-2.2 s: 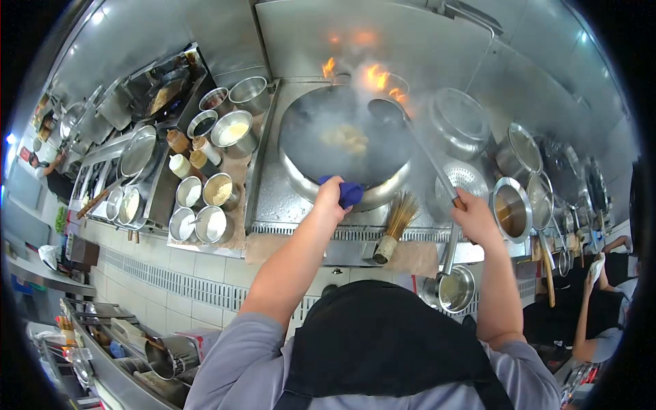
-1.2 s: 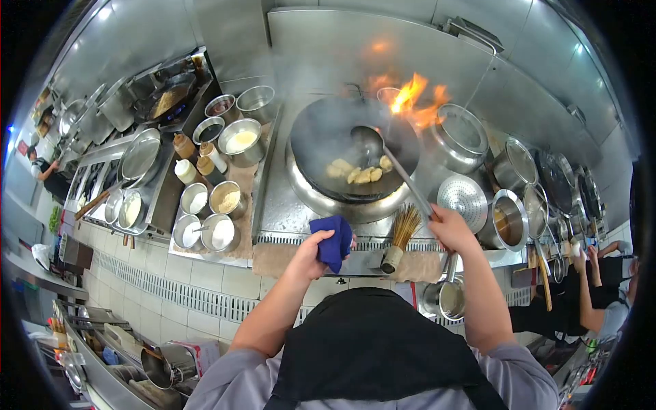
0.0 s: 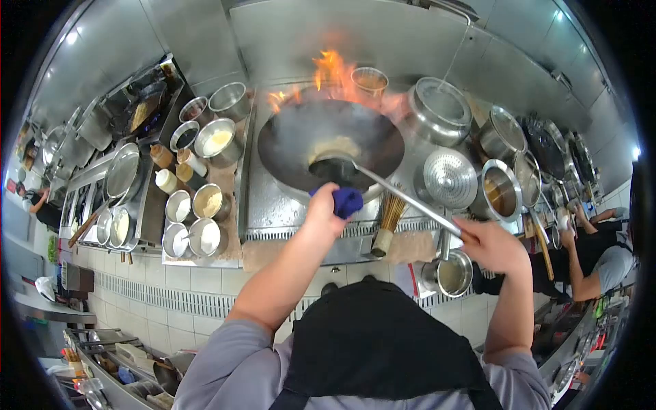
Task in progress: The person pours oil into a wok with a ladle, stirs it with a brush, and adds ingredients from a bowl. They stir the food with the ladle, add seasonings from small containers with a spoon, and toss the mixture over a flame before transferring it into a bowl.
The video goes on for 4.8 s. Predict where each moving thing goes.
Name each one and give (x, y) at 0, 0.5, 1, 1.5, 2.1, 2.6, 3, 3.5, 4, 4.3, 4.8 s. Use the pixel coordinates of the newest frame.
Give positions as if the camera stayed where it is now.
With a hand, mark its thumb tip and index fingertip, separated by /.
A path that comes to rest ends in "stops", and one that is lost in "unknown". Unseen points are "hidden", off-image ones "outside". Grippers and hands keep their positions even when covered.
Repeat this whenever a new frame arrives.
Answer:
black wok: (331, 147) (330, 139) (330, 134) (330, 133) (337, 128) (337, 127) (333, 131) (330, 132) (328, 156) (330, 141) (333, 141)
long steel ladle with wooden grip: (392, 190) (396, 183) (471, 176) (453, 176) (475, 137) (474, 126) (411, 133) (395, 170) (381, 158) (386, 182) (394, 180)
purple cloth: (345, 201) (333, 193) (334, 191) (328, 193) (329, 196) (329, 198) (331, 197) (337, 191) (334, 238) (338, 202) (336, 206)
pale yellow stir-fried food pieces: (334, 151) (327, 137) (331, 134) (333, 133) (342, 130) (341, 130) (337, 133) (319, 145) (330, 107) (328, 141) (327, 129)
left hand: (336, 187)/(339, 187) (328, 182)/(328, 182) (330, 177)/(329, 178) (325, 175)/(327, 181) (323, 174)/(329, 181) (326, 178)/(331, 186) (328, 178)/(332, 185) (334, 178)/(335, 179) (331, 216)/(332, 216) (332, 184)/(333, 187) (332, 194)/(333, 195)
right hand: (466, 248)/(456, 221) (461, 230)/(451, 206) (550, 246)/(541, 212) (463, 256)/(468, 238) (471, 173)/(472, 170) (479, 168)/(483, 156) (427, 189)/(430, 173) (458, 238)/(453, 209) (429, 218)/(426, 193) (447, 224)/(441, 204) (451, 245)/(448, 220)

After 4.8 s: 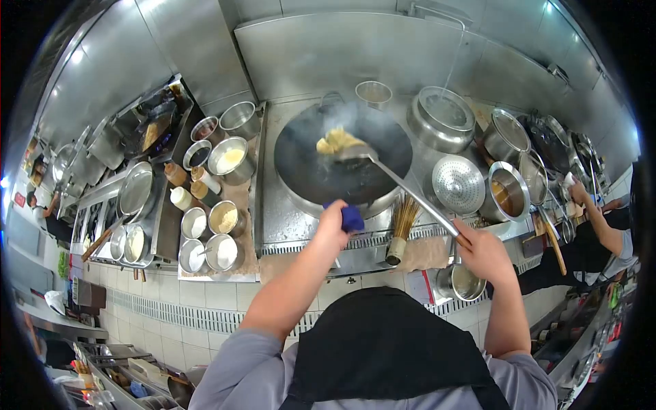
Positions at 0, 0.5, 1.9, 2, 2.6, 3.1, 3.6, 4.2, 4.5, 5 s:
black wok: (343, 155) (346, 149) (338, 149) (337, 152) (341, 157) (341, 168) (341, 159) (353, 168) (348, 160) (342, 163)
long steel ladle with wooden grip: (404, 188) (518, 207) (405, 182) (408, 198) (391, 183) (399, 171) (422, 192) (393, 227) (390, 211) (372, 235)
purple cloth: (350, 217) (347, 206) (351, 203) (354, 212) (349, 217) (348, 240) (347, 256) (349, 241) (347, 240) (333, 229)
pale yellow stir-fried food pieces: (337, 142) (347, 152) (329, 149) (334, 149) (337, 144) (327, 132) (337, 139) (330, 192) (320, 173) (320, 190)
left hand: (345, 205)/(346, 206) (342, 191)/(344, 193) (345, 189)/(347, 191) (347, 196)/(348, 197) (344, 204)/(343, 206) (343, 222)/(343, 220) (342, 237)/(337, 225) (347, 226)/(346, 227) (342, 223)/(340, 219) (331, 214)/(332, 214)
right hand: (463, 245)/(458, 222) (517, 261)/(516, 255) (467, 245)/(464, 217) (478, 250)/(469, 225) (448, 232)/(442, 208) (439, 238)/(439, 215) (457, 226)/(454, 225) (444, 283)/(436, 279) (446, 262)/(433, 261) (420, 299)/(404, 281)

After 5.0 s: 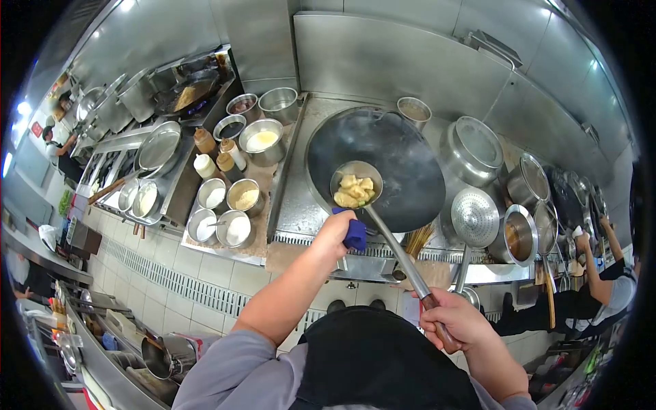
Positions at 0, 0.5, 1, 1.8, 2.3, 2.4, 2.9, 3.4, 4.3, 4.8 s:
black wok: (377, 170) (365, 170) (368, 167) (340, 250) outside outside outside outside outside outside
long steel ladle with wooden grip: (394, 246) (393, 239) (398, 233) (414, 240) outside outside outside outside outside outside
purple cloth: (354, 232) (352, 235) (354, 231) (344, 342) outside outside outside outside outside outside
pale yellow stir-fried food pieces: (355, 191) (351, 190) (350, 190) (326, 207) (188, 399) outside outside outside stops
left hand: (355, 217)/(356, 217) (352, 219)/(353, 219) (353, 215)/(353, 216) (338, 331)/(339, 327) outside outside outside outside outside outside
right hand: (426, 317)/(413, 296) (437, 318)/(432, 302) (447, 312)/(443, 294) (486, 272)/(461, 264) outside outside outside outside outside outside

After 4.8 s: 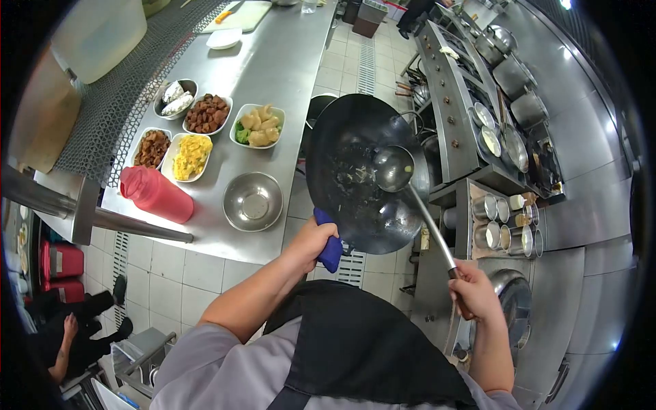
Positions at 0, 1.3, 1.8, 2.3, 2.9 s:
black wok: (366, 174) (339, 184) (337, 184) (354, 188) (487, 266)
long steel ladle with wooden grip: (428, 223) (325, 140) (330, 130) (355, 160) (488, 298)
purple cloth: (329, 246) (310, 258) (309, 259) (325, 259) (440, 297)
left hand: (336, 231)/(336, 221) (316, 242)/(318, 233) (313, 244)/(316, 233) (328, 242)/(331, 239) (452, 288)/(450, 286)
right hand: (451, 284)/(446, 261) (387, 224)/(379, 183) (393, 221)/(386, 181) (397, 236)/(384, 214) (444, 347)/(445, 350)

